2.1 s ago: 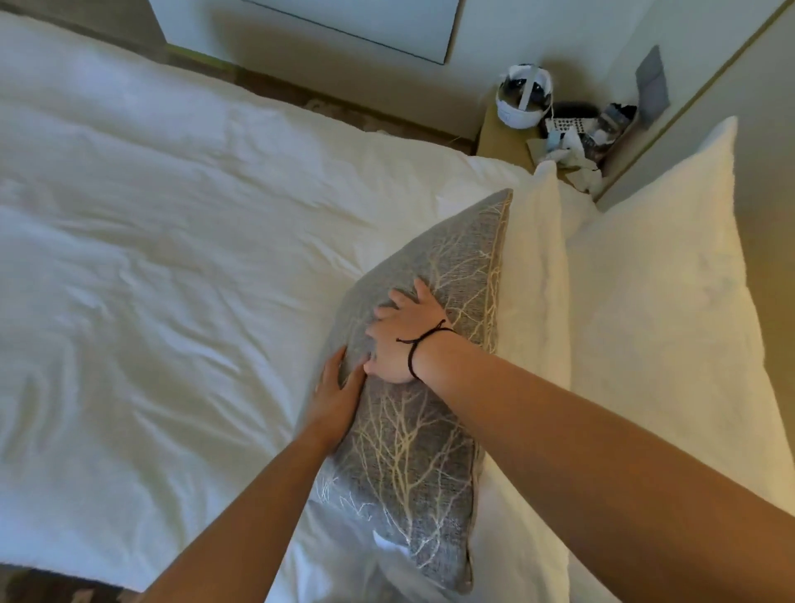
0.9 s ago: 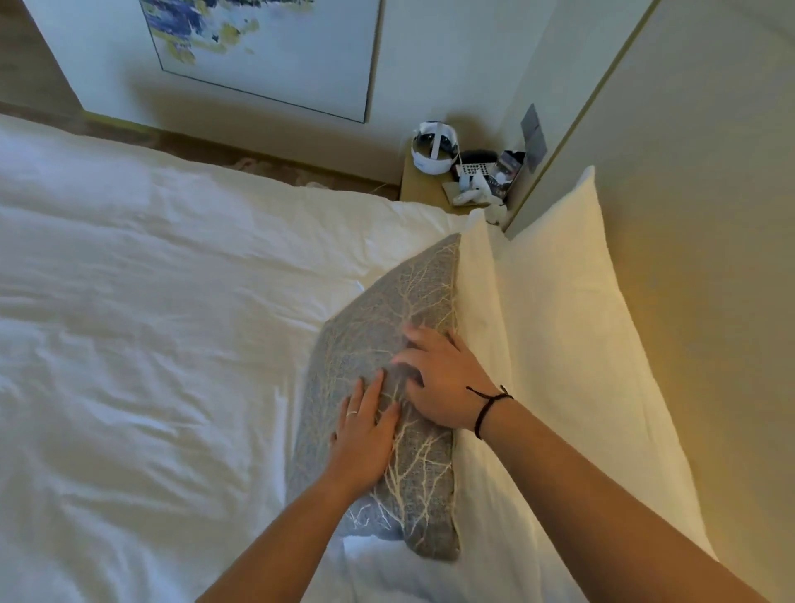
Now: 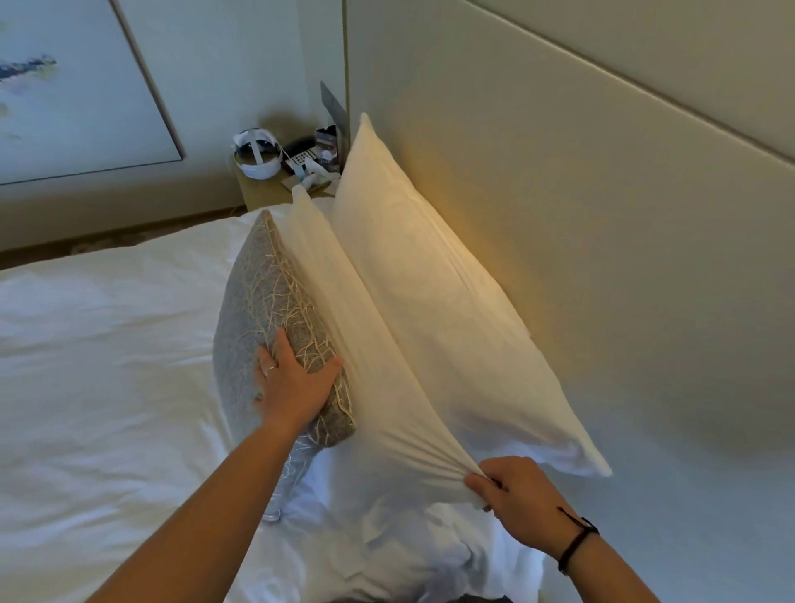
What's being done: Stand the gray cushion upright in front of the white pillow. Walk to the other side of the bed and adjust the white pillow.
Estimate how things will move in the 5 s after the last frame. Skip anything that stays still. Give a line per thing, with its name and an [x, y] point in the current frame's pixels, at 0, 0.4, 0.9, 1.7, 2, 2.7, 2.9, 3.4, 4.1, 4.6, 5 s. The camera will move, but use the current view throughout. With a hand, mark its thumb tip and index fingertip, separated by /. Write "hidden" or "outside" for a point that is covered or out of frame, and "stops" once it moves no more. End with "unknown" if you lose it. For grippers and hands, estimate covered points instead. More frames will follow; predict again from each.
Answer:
gray branch-patterned cushion: [273, 354] [288, 368] hidden hidden hidden hidden hidden hidden hidden hidden hidden
left hand: [340, 357]/[276, 329] [377, 397]/[320, 362] outside unknown
right hand: [468, 473]/[498, 501] [499, 496]/[506, 516] outside unknown

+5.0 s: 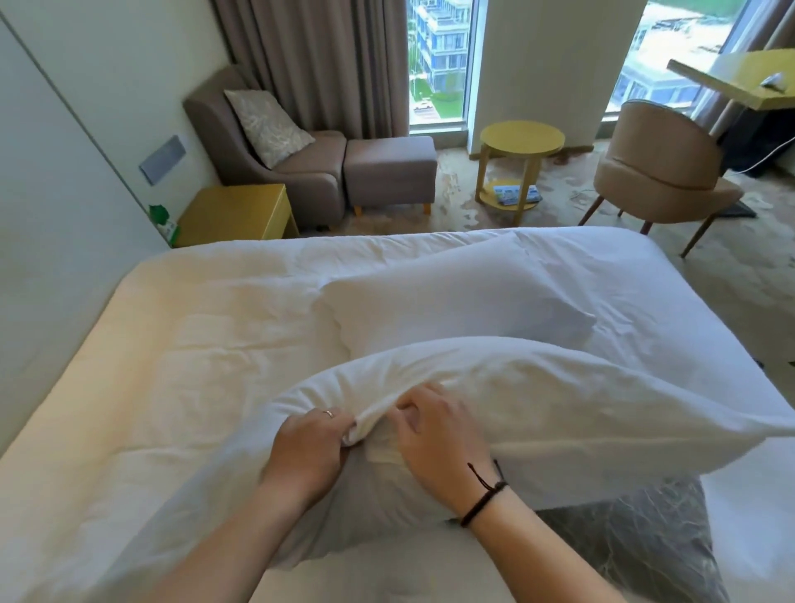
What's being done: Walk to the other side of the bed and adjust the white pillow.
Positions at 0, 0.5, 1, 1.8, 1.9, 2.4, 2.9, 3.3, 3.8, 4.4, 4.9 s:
large white pillow: [416, 435] [411, 452] [356, 450] [172, 483] [185, 482] [178, 479] [197, 486] [202, 469] [118, 419] [132, 384] [142, 382]
left hand: [339, 441]/[342, 444] [338, 450]/[340, 453] [228, 399]/[243, 395] outside outside outside outside outside outside outside outside
right hand: [395, 409]/[399, 414] [386, 461]/[392, 410] [290, 389]/[294, 397] [88, 417]/[87, 412] [87, 417]/[86, 414] outside/[34, 442] [56, 446]/[85, 428] [33, 396]/[39, 406] outside outside outside

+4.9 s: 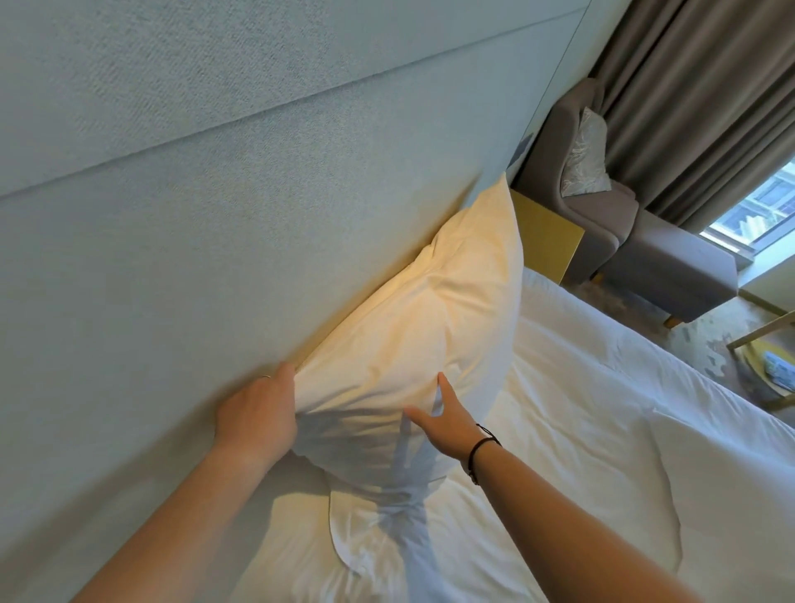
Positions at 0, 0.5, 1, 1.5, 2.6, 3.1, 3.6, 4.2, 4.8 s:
large white pillow: [410, 361] [370, 339] stops
small white pillow: [733, 504] [733, 504] [733, 504] outside outside [748, 595] [724, 554] [588, 461] [522, 465]
left hand: [293, 404]/[289, 375] [504, 509]/[500, 457] [611, 556]/[607, 529] [587, 562]/[588, 545] outside [603, 575]/[612, 533] [686, 576]/[619, 479] [667, 399]/[627, 362] [470, 485]/[459, 506]
right hand: [405, 404]/[441, 371] [543, 544]/[561, 511] outside [722, 586]/[734, 565] outside outside/[733, 593] [774, 547]/[772, 550] [662, 354]/[665, 356] [510, 445]/[527, 407]

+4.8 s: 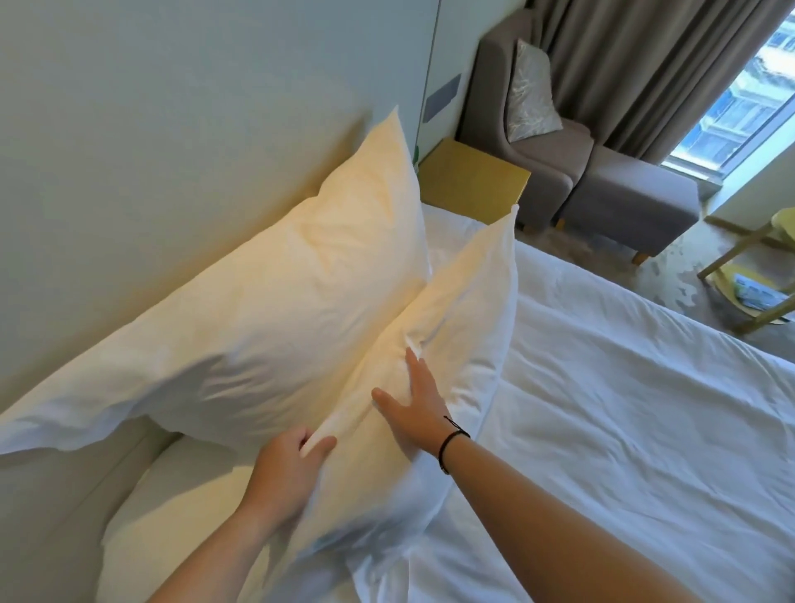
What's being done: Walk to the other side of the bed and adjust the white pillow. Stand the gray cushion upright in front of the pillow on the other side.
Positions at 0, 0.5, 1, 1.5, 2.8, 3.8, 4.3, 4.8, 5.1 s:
large white pillow: [267, 317] [267, 317] [267, 317] [267, 317] [267, 317] [267, 317] [267, 317] [267, 317] [298, 311]
small white pillow: [410, 410] [395, 393] [390, 367] stops
gray branch-patterned cushion: outside outside outside outside [627, 565] [576, 426] [515, 387] [525, 364] [525, 364]
left hand: [330, 437]/[315, 460] [336, 433]/[318, 418] [617, 555]/[620, 551] outside [673, 577]/[653, 561] [628, 516]/[564, 504] [459, 486]/[428, 431] [192, 391]/[159, 359] [139, 353]/[127, 350]
right hand: [372, 389]/[404, 348] [391, 470]/[410, 417] outside outside [621, 590]/[619, 587] [650, 380]/[629, 373] [490, 391]/[503, 359] [413, 375]/[417, 339] [336, 354]/[329, 331]

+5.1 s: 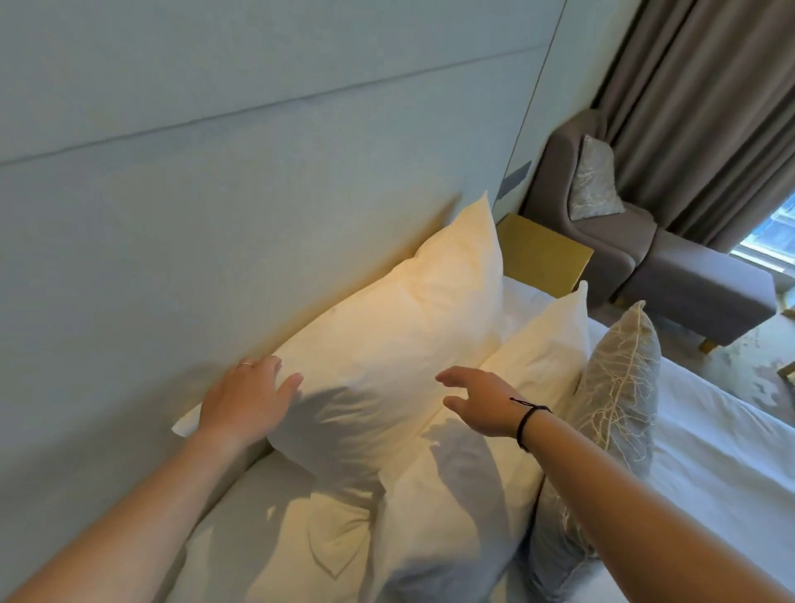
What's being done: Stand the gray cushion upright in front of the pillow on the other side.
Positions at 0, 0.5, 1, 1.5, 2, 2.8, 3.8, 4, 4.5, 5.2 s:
large white pillow: [379, 354] [373, 347] [383, 357] [391, 338] [374, 339] [402, 324] [416, 308] [414, 308] [390, 317] [385, 325]
left hand: [296, 372]/[279, 369] [308, 349]/[292, 347] [316, 342]/[298, 359] [325, 306]/[298, 323] [308, 317]/[274, 348] [400, 262]/[391, 262] [413, 238]/[418, 234] [383, 273]/[381, 276] [273, 360]/[269, 353] [199, 360]/[226, 351]
right hand: [444, 396]/[436, 376] [412, 287]/[393, 279] [420, 276]/[420, 282] [439, 230]/[441, 233] [388, 284]/[412, 267] [427, 316]/[457, 305] [414, 315]/[446, 309] [406, 316]/[441, 310] [367, 349]/[404, 329] [368, 399]/[397, 358]

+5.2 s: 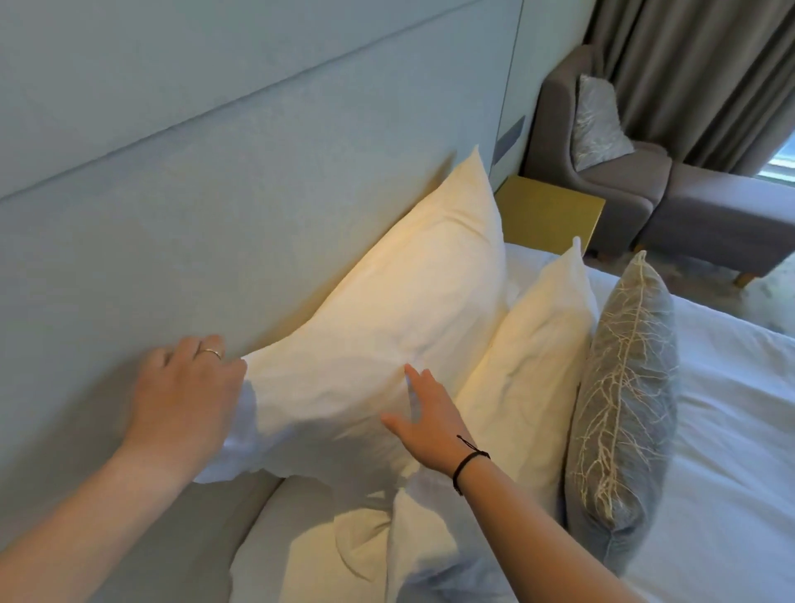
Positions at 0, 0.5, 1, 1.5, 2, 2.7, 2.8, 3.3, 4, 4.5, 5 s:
small white pillow: [509, 416] [504, 425] [495, 450] [479, 454] [508, 441] [509, 435] [512, 433] [497, 440] [502, 423] [488, 400] [480, 381]
left hand: [194, 405]/[221, 390] [456, 477]/[449, 483] [432, 479]/[414, 500] [394, 467]/[375, 492] [460, 463]/[447, 468] [472, 458]/[459, 467] [458, 445]/[444, 459] [429, 497]/[406, 509] [489, 393]/[484, 385] [555, 279]/[546, 282] [529, 245]/[530, 240]
right hand: [383, 412]/[408, 362] [470, 473]/[480, 432] [457, 425]/[438, 414] [472, 388]/[477, 393] [526, 342]/[530, 343] [542, 324]/[539, 326] [538, 323]/[533, 324] [499, 354]/[506, 352] [558, 340]/[561, 304] [635, 366]/[665, 363] [639, 389]/[660, 392]

